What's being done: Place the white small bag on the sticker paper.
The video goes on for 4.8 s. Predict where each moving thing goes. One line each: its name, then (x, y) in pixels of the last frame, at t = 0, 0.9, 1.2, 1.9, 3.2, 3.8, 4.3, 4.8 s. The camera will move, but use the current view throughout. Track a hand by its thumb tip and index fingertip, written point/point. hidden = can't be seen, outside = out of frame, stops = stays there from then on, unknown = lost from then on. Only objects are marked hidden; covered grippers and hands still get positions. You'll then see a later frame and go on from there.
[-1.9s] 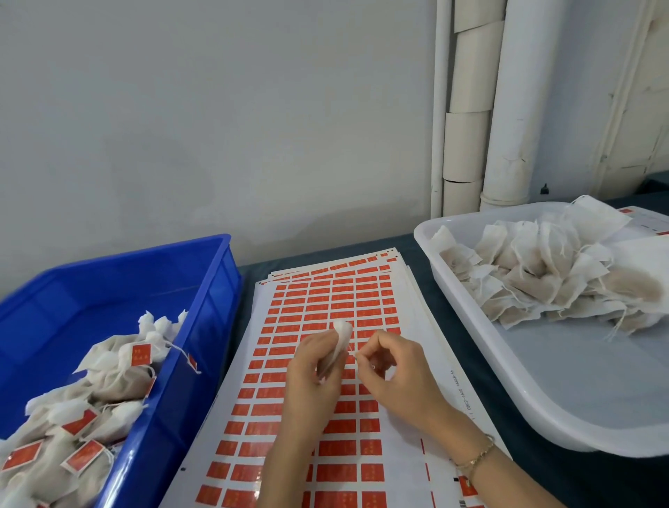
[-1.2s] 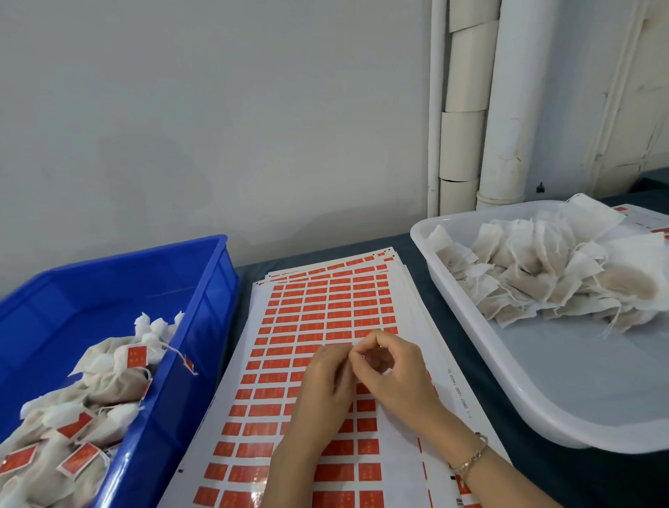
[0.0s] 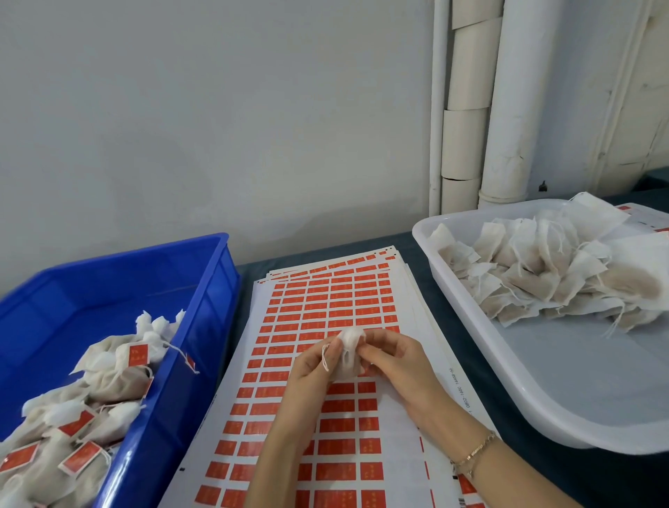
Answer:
small white drawstring bag: (348, 352) (347, 352) (347, 352) (348, 355) (347, 371) (344, 383) (349, 366) (346, 372)
left hand: (342, 340)/(356, 339) (339, 337)/(353, 343) (337, 339)/(347, 348) (341, 339)/(354, 358) (338, 336)/(348, 333) (346, 350)/(355, 350) (364, 346)/(359, 326) (350, 344)/(355, 336)
right hand: (354, 339)/(357, 331) (356, 337)/(360, 330) (357, 339)/(365, 336) (352, 347)/(350, 349) (353, 355)/(352, 334) (341, 369)/(339, 352) (342, 361)/(343, 344) (351, 353)/(355, 344)

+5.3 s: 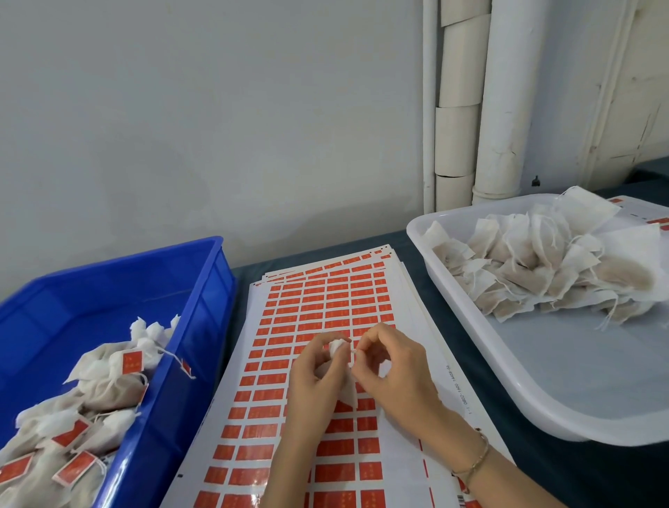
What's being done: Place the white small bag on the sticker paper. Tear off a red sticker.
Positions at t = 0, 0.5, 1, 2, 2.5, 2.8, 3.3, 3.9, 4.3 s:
small white drawstring bag: (344, 374) (340, 377) (344, 376) (347, 377) (348, 378) (349, 377) (351, 376) (354, 353) (355, 359)
sheet of red stickers: (316, 388) (316, 388) (316, 388) (316, 388) (316, 388) (316, 388) (317, 384) (317, 367) (317, 373)
left hand: (346, 343)/(351, 337) (337, 343)/(343, 337) (352, 347)/(356, 346) (346, 344)/(353, 343) (344, 345)/(348, 343) (343, 344)/(347, 342) (347, 343)/(350, 340) (341, 321)/(347, 310) (348, 326)/(343, 309)
right hand: (347, 354)/(354, 348) (347, 366)/(345, 350) (361, 350)/(362, 341) (372, 343)/(394, 310) (362, 351)/(403, 309) (367, 356)/(404, 310) (365, 354)/(393, 315) (367, 346)/(375, 320) (362, 345)/(365, 323)

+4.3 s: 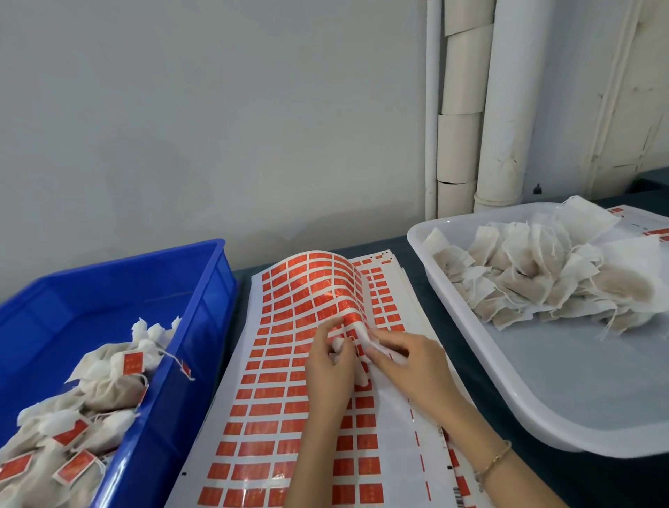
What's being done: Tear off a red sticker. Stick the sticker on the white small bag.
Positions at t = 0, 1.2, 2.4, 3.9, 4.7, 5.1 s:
small white drawstring bag: (353, 363) (347, 348) (337, 343) (340, 363) (344, 370) (347, 373)
red sticker: (352, 318) (364, 319) (357, 323) (376, 354) (401, 319) (389, 326)
sheet of red stickers: (316, 377) (308, 398) (311, 396) (315, 401) stops
left hand: (347, 330)/(342, 313) (375, 330)/(361, 307) (354, 321)/(354, 317) (356, 321)/(355, 320) (372, 338)/(368, 337) (382, 349)/(380, 345)
right hand: (360, 350)/(364, 328) (379, 325)/(368, 326) (377, 323)/(370, 325) (363, 345)/(349, 341) (400, 308)/(380, 311) (391, 318)/(394, 317)

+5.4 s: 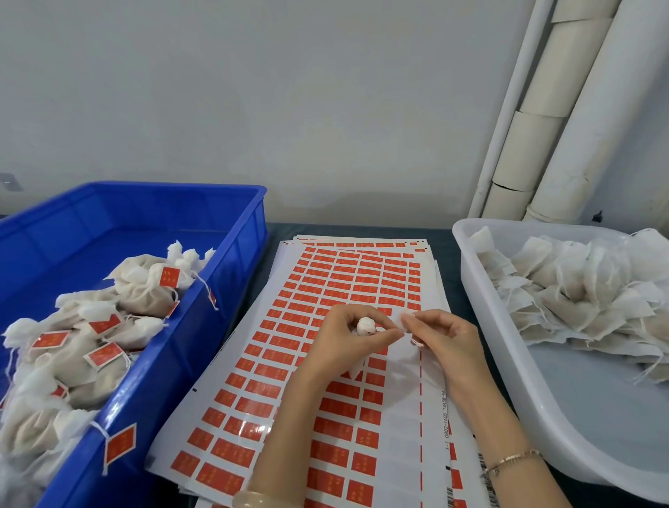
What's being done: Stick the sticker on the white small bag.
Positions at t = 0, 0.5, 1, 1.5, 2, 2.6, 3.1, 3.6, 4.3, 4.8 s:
red sticker: (403, 318) (398, 326) (397, 324) (393, 311) (393, 313) (393, 323) (380, 318) (378, 322) (394, 317) (397, 324)
left hand: (402, 326)/(400, 323) (394, 321)/(388, 322) (392, 320)/(390, 323) (385, 310)/(384, 313) (387, 311)/(387, 315) (387, 313)/(387, 328) (375, 305)/(374, 321) (375, 303)/(375, 320) (397, 315)/(398, 320) (395, 320)/(397, 313)
right hand: (402, 316)/(406, 314) (401, 318)/(406, 316) (397, 321)/(402, 308) (389, 320)/(399, 302) (403, 309)/(404, 300) (401, 315)/(400, 306) (386, 326)/(388, 309) (378, 333)/(382, 315) (395, 319)/(398, 310) (394, 320)/(396, 316)

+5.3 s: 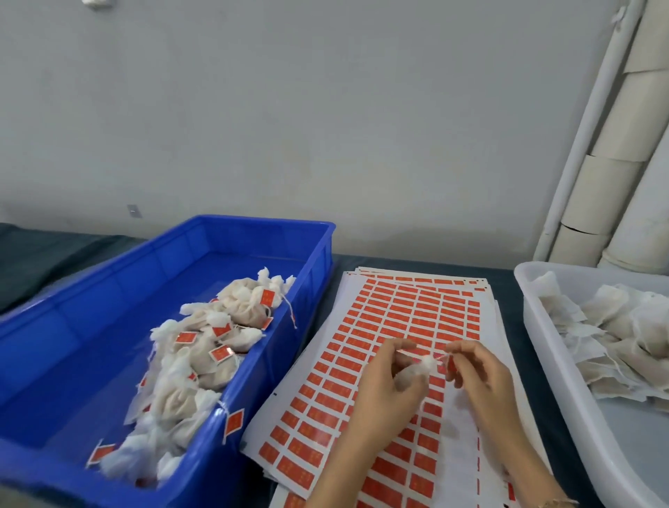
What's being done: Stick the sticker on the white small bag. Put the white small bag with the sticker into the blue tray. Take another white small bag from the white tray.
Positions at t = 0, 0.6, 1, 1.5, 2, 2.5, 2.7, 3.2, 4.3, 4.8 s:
small white drawstring bag: (414, 375) (247, 298) (212, 291) stops
small white drawstring bag: (554, 299) (554, 299) (554, 299) (554, 299) (554, 299) (549, 284) (557, 303) (540, 304) (409, 386) (412, 385)
red sticker: (447, 363) (361, 340) (301, 324) (222, 302) stops
left hand: (429, 369)/(420, 342) (246, 284)/(249, 285) (203, 297)/(214, 279) (452, 315)/(458, 301) (565, 311)/(558, 297) (545, 294)/(537, 288) (547, 294)/(543, 290) (531, 268)/(543, 259) (408, 359)/(409, 359) (404, 355)/(406, 349)
right hand: (451, 353)/(446, 348) (241, 311)/(239, 285) (231, 283)/(222, 279) (456, 366)/(443, 354) (591, 324)/(576, 314) (554, 309)/(538, 302) (559, 307)/(542, 308) (534, 281)/(530, 274) (420, 369)/(421, 361) (426, 369)/(425, 367)

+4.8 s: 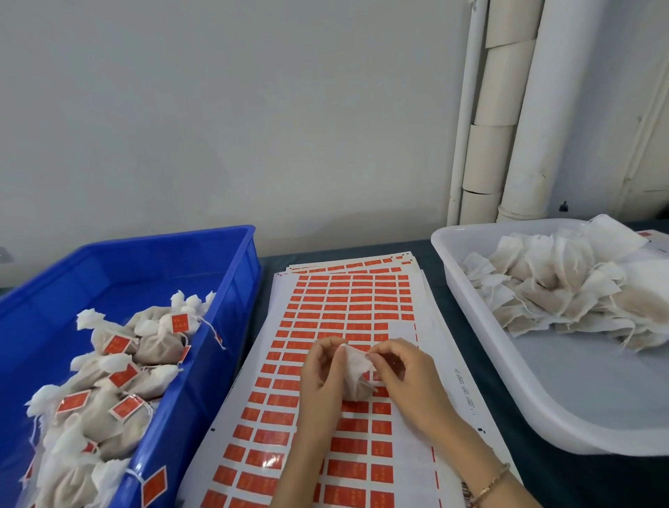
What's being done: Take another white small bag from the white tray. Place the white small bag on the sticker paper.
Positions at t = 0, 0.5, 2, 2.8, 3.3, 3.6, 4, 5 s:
small white drawstring bag: (356, 374) (350, 382) (368, 395) (385, 395) (336, 355) (348, 358) (365, 389) (353, 371)
left hand: (344, 346)/(345, 339) (365, 356)/(361, 356) (381, 361)/(385, 386) (405, 394)/(408, 406) (356, 355)/(353, 350) (358, 371)/(358, 354) (363, 359)/(380, 352) (350, 351)/(353, 351)
right hand: (367, 354)/(366, 352) (368, 358)/(368, 352) (398, 342)/(400, 334) (431, 328)/(432, 326) (372, 363)/(373, 359) (357, 367)/(356, 370) (358, 357)/(352, 352) (357, 358)/(361, 346)

